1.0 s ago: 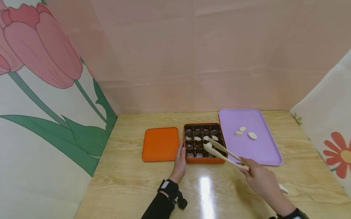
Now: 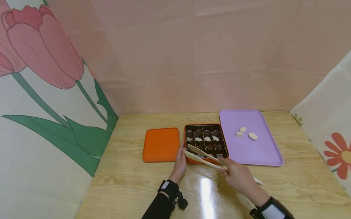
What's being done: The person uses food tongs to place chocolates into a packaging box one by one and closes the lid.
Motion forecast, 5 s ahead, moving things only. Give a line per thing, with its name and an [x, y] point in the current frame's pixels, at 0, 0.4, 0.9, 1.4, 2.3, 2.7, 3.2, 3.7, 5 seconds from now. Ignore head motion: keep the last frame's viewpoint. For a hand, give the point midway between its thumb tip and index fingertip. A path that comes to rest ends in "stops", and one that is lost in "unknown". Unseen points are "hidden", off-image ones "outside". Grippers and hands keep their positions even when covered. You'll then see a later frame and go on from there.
cream food tongs: [220, 164] [227, 159] [262, 152] [265, 154] [246, 162] [232, 165] [229, 165] [229, 165] [283, 161]
rectangular white chocolate: [240, 134] [240, 134] [240, 134] [240, 134] [214, 142] [200, 151] [199, 152] hidden [200, 156]
right hand: [227, 164] [236, 159] [269, 150] [271, 152] [252, 161] [238, 164] [235, 164] [236, 163] [291, 159]

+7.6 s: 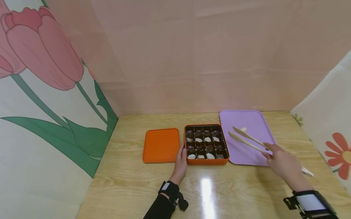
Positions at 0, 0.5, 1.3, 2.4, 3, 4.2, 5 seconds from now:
cream food tongs: [267, 151] [270, 145] [267, 153] [254, 167] [279, 167] [286, 175] [288, 175]
small white chocolate: [243, 129] [241, 131] [238, 134] hidden [220, 157] stops
right hand: [272, 148] [275, 143] [273, 151] [259, 165] [284, 164] [292, 171] [293, 171]

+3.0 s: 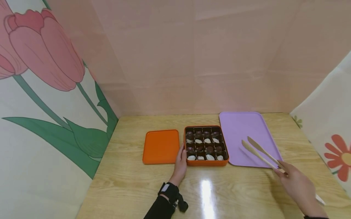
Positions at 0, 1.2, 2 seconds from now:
cream food tongs: [279, 168] [285, 176] [287, 177]
left hand: [193, 146] [186, 157] [170, 161]
right hand: [283, 166] [292, 172] [292, 173]

